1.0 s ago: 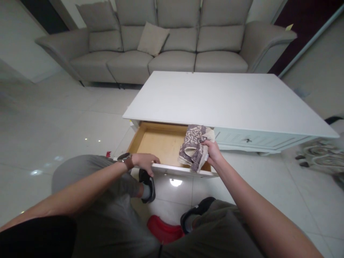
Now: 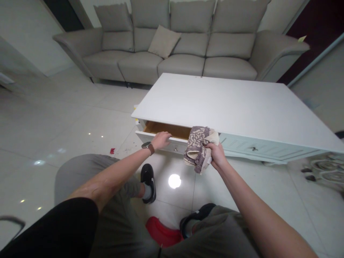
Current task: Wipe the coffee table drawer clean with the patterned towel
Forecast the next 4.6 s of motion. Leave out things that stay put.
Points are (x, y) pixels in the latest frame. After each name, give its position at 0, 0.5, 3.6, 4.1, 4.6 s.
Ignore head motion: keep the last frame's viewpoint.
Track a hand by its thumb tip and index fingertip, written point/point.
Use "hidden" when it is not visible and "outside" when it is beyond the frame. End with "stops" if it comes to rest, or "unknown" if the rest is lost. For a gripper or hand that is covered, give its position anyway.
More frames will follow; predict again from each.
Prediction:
purple and cream patterned towel: (200, 147) (175, 148) (180, 150) (153, 146) hidden
white-fronted wooden drawer: (176, 139) (179, 130) (180, 138) stops
left hand: (171, 142)/(174, 137) (170, 141)/(170, 139) (187, 150)/(184, 150) (160, 145)/(157, 143) unknown
right hand: (205, 145)/(206, 136) (193, 145)/(195, 139) (209, 148)/(206, 148) (209, 148)/(205, 148) (194, 158)/(196, 149)

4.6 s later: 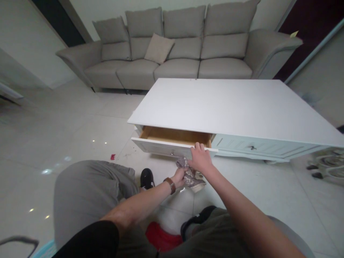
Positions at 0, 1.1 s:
white-fronted wooden drawer: (174, 141) (167, 138)
right hand: (190, 161)/(191, 152) (162, 155)/(161, 141)

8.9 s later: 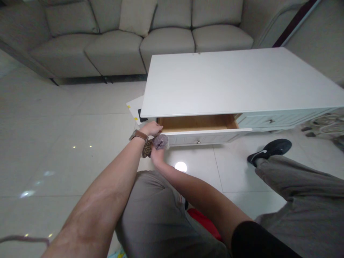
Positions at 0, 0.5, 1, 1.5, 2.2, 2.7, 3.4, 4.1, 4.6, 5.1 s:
purple and cream patterned towel: (157, 144) (198, 139) (250, 133) (183, 132) (232, 130) (246, 125) (246, 126) (245, 127) hidden hidden
left hand: (163, 127)/(160, 133) (164, 129)/(161, 132) (163, 130)/(163, 130) (162, 128)/(163, 130) (162, 130)/(162, 133) (163, 132)/(163, 134) (171, 135)/(163, 136) (170, 135)/(163, 136) (171, 135)/(162, 137) (169, 130)/(163, 134)

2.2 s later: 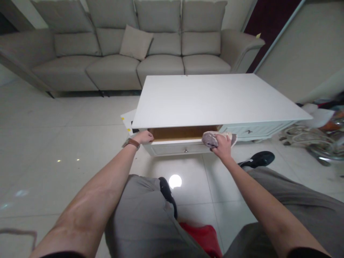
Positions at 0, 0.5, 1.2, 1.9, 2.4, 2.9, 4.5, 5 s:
purple and cream patterned towel: (214, 139) (226, 135) (226, 135) (225, 136) hidden hidden (147, 144) (161, 155)
left hand: (152, 140)/(152, 143) (153, 141)/(153, 143) (160, 144)/(153, 145) (159, 144)/(153, 145) (160, 144)/(153, 146) (158, 140)/(153, 143) (149, 150)/(144, 143) (165, 151)/(163, 152)
right hand: (213, 147)/(212, 137) (226, 140)/(228, 137) stops

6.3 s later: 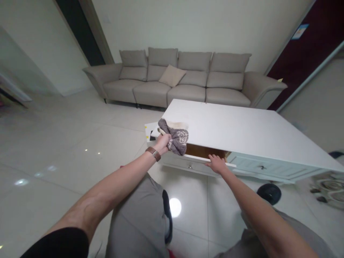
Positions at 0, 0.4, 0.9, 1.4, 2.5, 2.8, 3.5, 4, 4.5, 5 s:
purple and cream patterned towel: (175, 136) (198, 139) (205, 129) (227, 133) (226, 131) (221, 131) (204, 139) (214, 141) (205, 149) (207, 142)
left hand: (173, 138)/(172, 134) (195, 142)/(195, 134) (200, 134)/(204, 128) (183, 157)/(191, 137) (186, 143)/(192, 139) (187, 141)/(191, 138) (203, 132)/(202, 130) (204, 146)/(202, 131) (206, 133)/(207, 133) (213, 142)/(217, 132)
right hand: (207, 164)/(208, 158) (212, 141)/(207, 140) (203, 135)/(208, 128) (226, 132)/(232, 130) (223, 134)/(229, 130) (218, 135)/(224, 130) (210, 135)/(211, 133) (224, 130)/(227, 127) (224, 131)/(233, 128) (206, 131)/(207, 129)

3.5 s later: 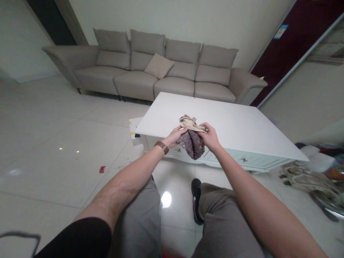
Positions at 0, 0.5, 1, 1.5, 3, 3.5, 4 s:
purple and cream patterned towel: (191, 136) (201, 138) (193, 146) (194, 140) (194, 140) (189, 138) (190, 137)
left hand: (190, 129)/(189, 127) (192, 143)/(189, 127) (193, 130)/(195, 129) (200, 140)/(204, 128) (197, 126)/(202, 125) (189, 123)/(196, 123) (198, 131)/(201, 127)
right hand: (197, 132)/(198, 130) (211, 127)/(214, 123) (211, 127)/(220, 124) (192, 128)/(194, 126) (197, 124)/(193, 122) (193, 125)/(190, 120) (198, 123)/(195, 122)

